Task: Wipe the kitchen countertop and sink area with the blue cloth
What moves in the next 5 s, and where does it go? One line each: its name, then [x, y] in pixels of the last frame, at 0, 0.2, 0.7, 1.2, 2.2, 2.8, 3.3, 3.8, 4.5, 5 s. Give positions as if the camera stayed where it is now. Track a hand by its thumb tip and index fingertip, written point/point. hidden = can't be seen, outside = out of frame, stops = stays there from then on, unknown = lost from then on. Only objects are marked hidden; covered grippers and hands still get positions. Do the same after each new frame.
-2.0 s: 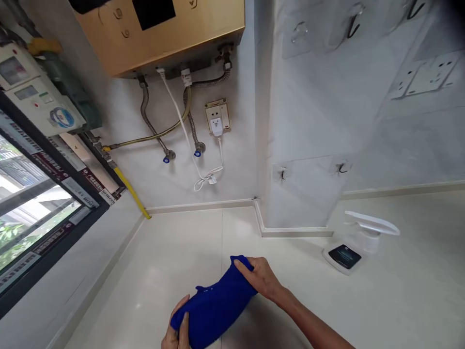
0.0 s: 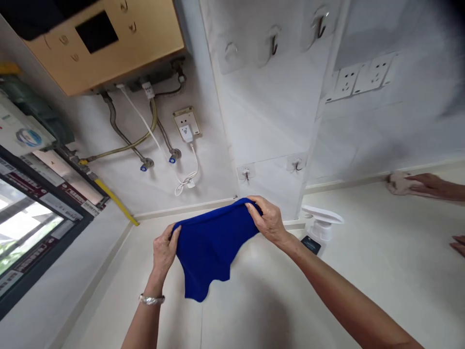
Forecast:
blue cloth: [211, 245] [201, 214] [215, 279] [218, 280] [214, 287] [213, 265] [212, 256] [214, 287] [207, 244] [214, 222]
left hand: [179, 229]/[180, 226] [167, 215]/[168, 209] [188, 310]/[193, 298] [214, 316]/[216, 302] [203, 329]/[200, 329] [200, 287]/[196, 273] [189, 285]/[194, 280] [188, 306]/[189, 287] [221, 242]/[220, 231] [228, 213]/[224, 206]
right hand: [247, 205]/[243, 201] [240, 196]/[234, 190] [245, 343]/[236, 343] outside/[245, 336] [252, 311]/[244, 312] [238, 267]/[233, 253] [241, 269]/[238, 270] [261, 301]/[256, 297] [236, 272]/[228, 254] unknown

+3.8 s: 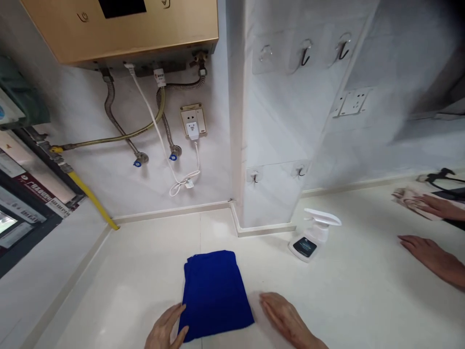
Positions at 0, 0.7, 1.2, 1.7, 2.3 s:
blue cloth: [215, 294] [203, 248] [208, 225] [217, 244] [260, 286]
left hand: [188, 318]/[188, 297] [218, 246]/[216, 234] [223, 215]/[218, 208] [236, 246]/[237, 238] [295, 317]/[299, 294]
right hand: [265, 305]/[258, 301] [235, 277]/[226, 258] unknown

